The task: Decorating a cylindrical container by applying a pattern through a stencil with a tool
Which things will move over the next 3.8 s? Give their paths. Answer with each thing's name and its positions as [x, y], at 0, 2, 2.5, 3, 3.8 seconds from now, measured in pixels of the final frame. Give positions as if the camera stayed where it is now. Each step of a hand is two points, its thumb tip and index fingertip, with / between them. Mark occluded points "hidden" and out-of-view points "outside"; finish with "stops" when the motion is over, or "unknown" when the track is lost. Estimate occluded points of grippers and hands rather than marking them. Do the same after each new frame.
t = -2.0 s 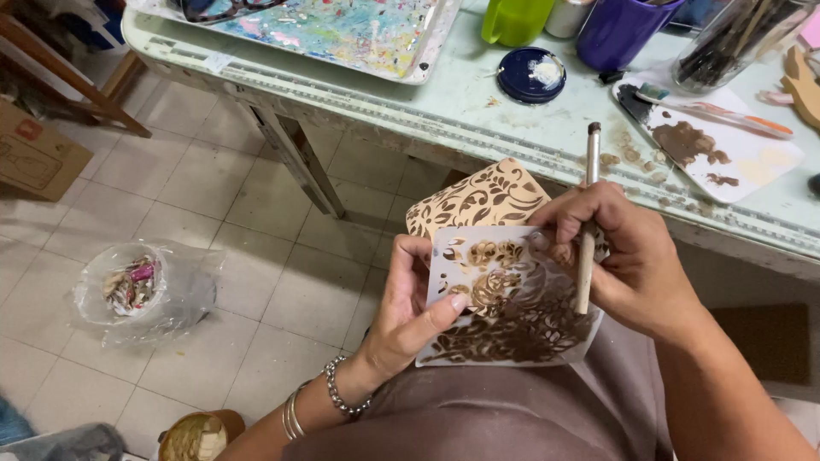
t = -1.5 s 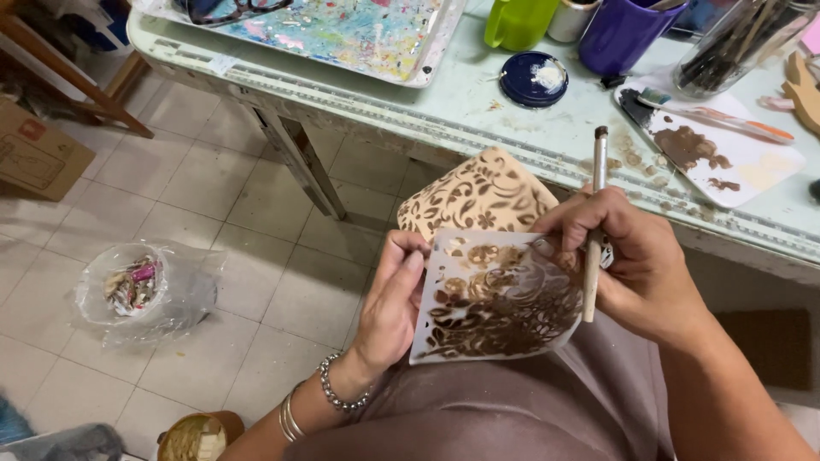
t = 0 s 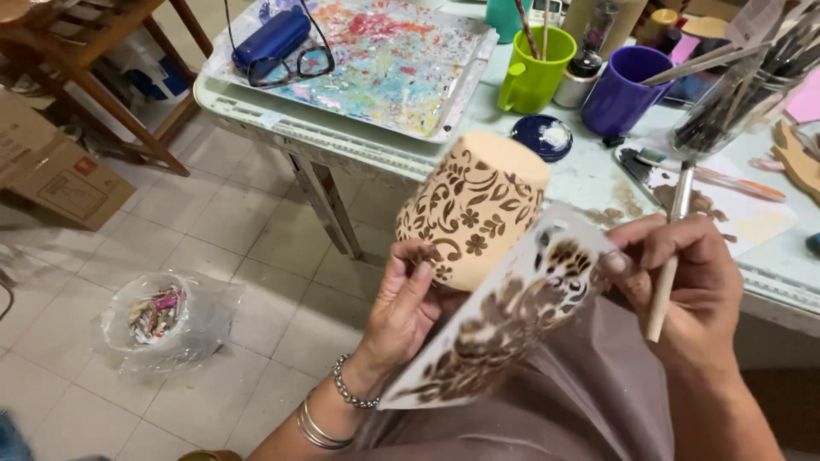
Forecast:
beige pot with brown floral pattern: [471, 211] [476, 314] [503, 274] [500, 289] [540, 206]
plastic floral stencil sheet: [506, 314] hidden hidden [643, 339] [569, 318]
wooden-handled stencil brush: [670, 254] hidden hidden hidden [733, 285]
left hand: [430, 269]/[427, 253] [460, 327]/[473, 314] [465, 279]/[464, 253] [481, 320]/[483, 286] [516, 287]/[521, 233]

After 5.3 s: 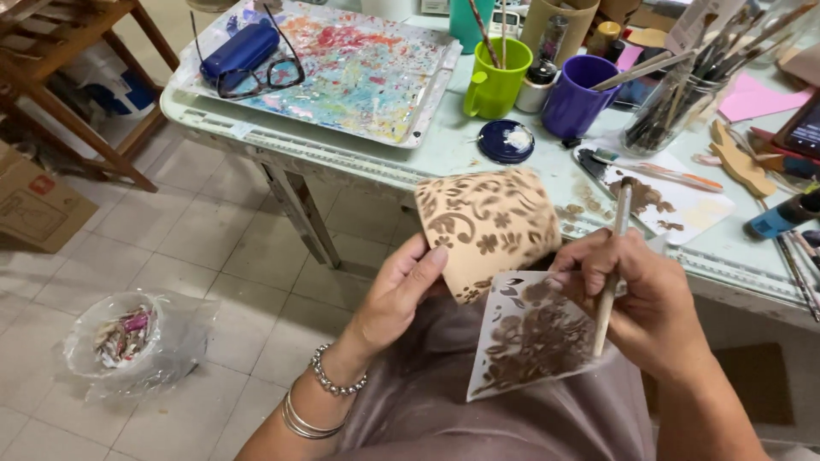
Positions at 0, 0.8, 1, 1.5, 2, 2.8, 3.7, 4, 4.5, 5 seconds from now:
beige pot with brown floral pattern: [489, 230] [499, 239] [500, 240] [507, 237] [509, 239] [486, 247] stops
plastic floral stencil sheet: [538, 333] [507, 337] [503, 334] [500, 328] [493, 322] [481, 308] stops
wooden-handled stencil brush: [611, 269] [572, 264] [574, 265] [570, 269] [566, 278] [536, 270] [538, 262] [543, 259] [542, 263] [546, 265]
left hand: [443, 258]/[468, 233] [472, 296]/[485, 256] [484, 303]/[499, 259] [480, 305]/[501, 267] [467, 285]/[488, 288] [458, 296]/[452, 239] [455, 293]/[452, 265] [454, 295]/[452, 266] [462, 294]/[451, 272] [464, 296]/[453, 273]
right hand: [556, 286]/[599, 293] [522, 273]/[559, 283] [533, 275]/[561, 285] [514, 280]/[556, 295] [507, 287]/[543, 302] [486, 273]/[518, 286] [491, 272]/[521, 278] [493, 273]/[525, 274] [492, 279]/[525, 280] [496, 282]/[531, 281]

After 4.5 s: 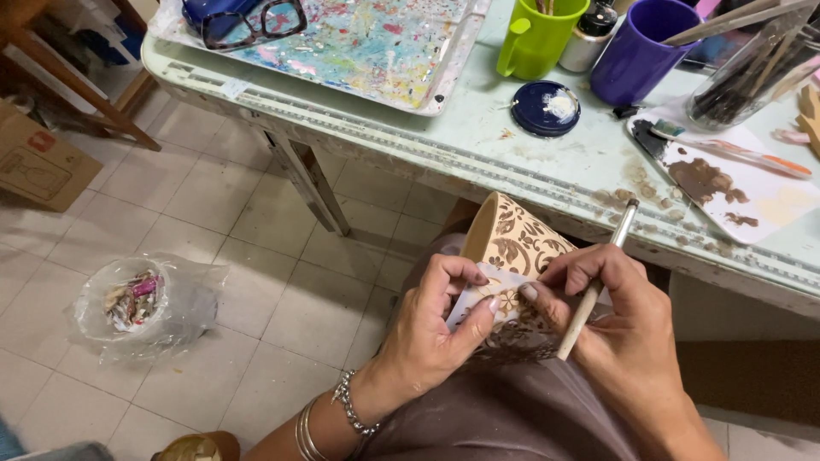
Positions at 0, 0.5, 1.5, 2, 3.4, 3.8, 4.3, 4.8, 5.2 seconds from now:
beige pot with brown floral pattern: [518, 251] [519, 252] [508, 273] [504, 273] [495, 273] [498, 273] [498, 270] [498, 255] [502, 258]
wooden-handled stencil brush: [597, 279] [603, 283] [621, 368] [590, 355] [583, 367] [589, 370] [586, 371] [813, 174] [786, 135]
left hand: [490, 308]/[477, 278] [493, 312]/[480, 281] [494, 328]/[489, 282] [497, 328]/[495, 284] [495, 331]/[495, 286] [496, 335]/[495, 285] [492, 332]/[495, 283] [473, 311]/[464, 266] [475, 316]/[467, 270]
right hand: [529, 293]/[573, 299] [535, 297]/[582, 302] [577, 346]/[578, 328] [542, 336]/[547, 316] [536, 344]/[538, 326] [542, 345]/[543, 328] [536, 350]/[540, 325] [778, 172]/[767, 186] [760, 134]/[760, 145]

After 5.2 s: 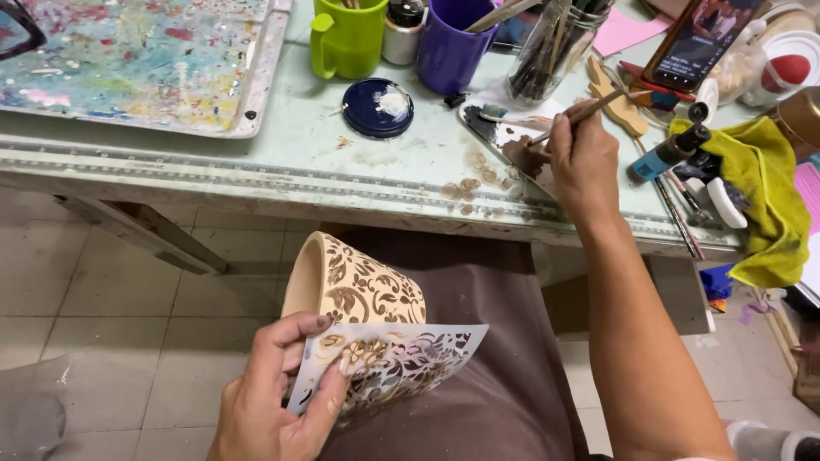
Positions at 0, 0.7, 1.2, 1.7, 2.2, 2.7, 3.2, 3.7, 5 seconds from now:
beige pot with brown floral pattern: [356, 297] [360, 304] [360, 305] [358, 305] [335, 322] [323, 340] [321, 342] [323, 339] [329, 342]
plastic floral stencil sheet: [384, 361] [390, 369] [391, 371] [391, 369] [381, 389] [361, 406] stops
wooden-handled stencil brush: [579, 115] [566, 107] [555, 103] [548, 112] [567, 142] [444, 439] [446, 432] [447, 432] [445, 444]
left hand: [338, 376]/[320, 323] [345, 381]/[329, 326] [347, 381]/[331, 327] [347, 378]/[328, 324] [340, 394]/[335, 338] [340, 406]/[332, 351] stops
right hand: [560, 116]/[563, 126] [551, 106]/[551, 117] [538, 108]/[543, 115] [538, 114]/[544, 118] [541, 132]/[530, 165] [396, 426]/[398, 400] [392, 413]/[396, 390] [393, 414]/[397, 389] [396, 434]/[401, 401]

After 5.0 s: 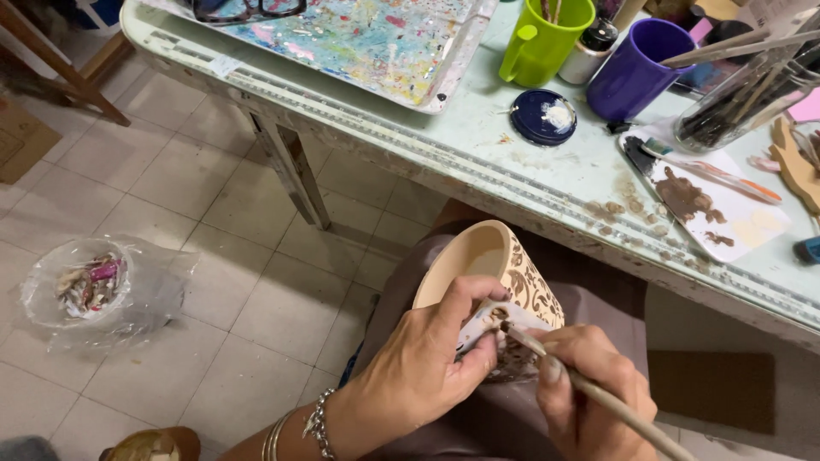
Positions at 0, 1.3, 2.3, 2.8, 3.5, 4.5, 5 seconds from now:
beige pot with brown floral pattern: [497, 282] [483, 283] [478, 282] [487, 289] [498, 280] stops
wooden-handled stencil brush: [594, 392] [566, 394] [579, 391] [598, 342] [573, 338] [580, 338] [586, 337]
left hand: [493, 342]/[499, 289] [488, 346]/[488, 282] [483, 348]/[483, 278] [483, 343]/[483, 279] [493, 343]/[486, 276] [493, 347]/[491, 300] [493, 350]/[485, 297]
right hand: [549, 369]/[556, 347] [520, 360]/[524, 346] [529, 364]/[531, 343] [561, 365]/[563, 343] [530, 326]/[556, 322] [530, 329]/[561, 331] [532, 325]/[570, 330]

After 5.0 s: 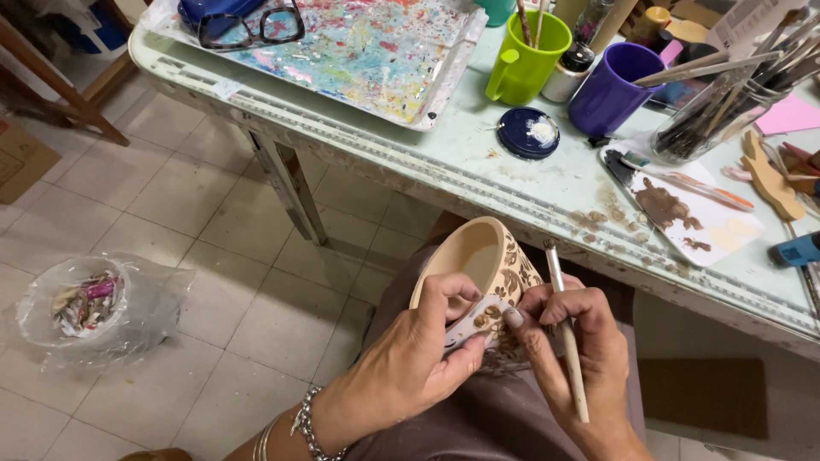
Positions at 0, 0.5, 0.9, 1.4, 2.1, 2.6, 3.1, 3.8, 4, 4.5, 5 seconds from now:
beige pot with brown floral pattern: [487, 279] [489, 279] [489, 282] [484, 282] [482, 282] [481, 281] [475, 283] [473, 287] stops
wooden-handled stencil brush: [566, 330] [571, 333] [592, 365] [608, 383] [587, 377] [573, 382] [561, 391] [553, 384] [559, 383] [561, 390] [563, 389]
left hand: [481, 346]/[473, 296] [486, 344]/[496, 298] [482, 341]/[487, 295] [480, 345]/[494, 297] [483, 347]/[486, 287] [481, 349]/[483, 286] [476, 344]/[479, 284] stops
right hand: [517, 322]/[551, 325] [517, 323]/[554, 323] [559, 346]/[556, 321] [543, 354]/[546, 338] [527, 347]/[530, 328] [517, 347]/[517, 334] [506, 353]/[505, 341] stops

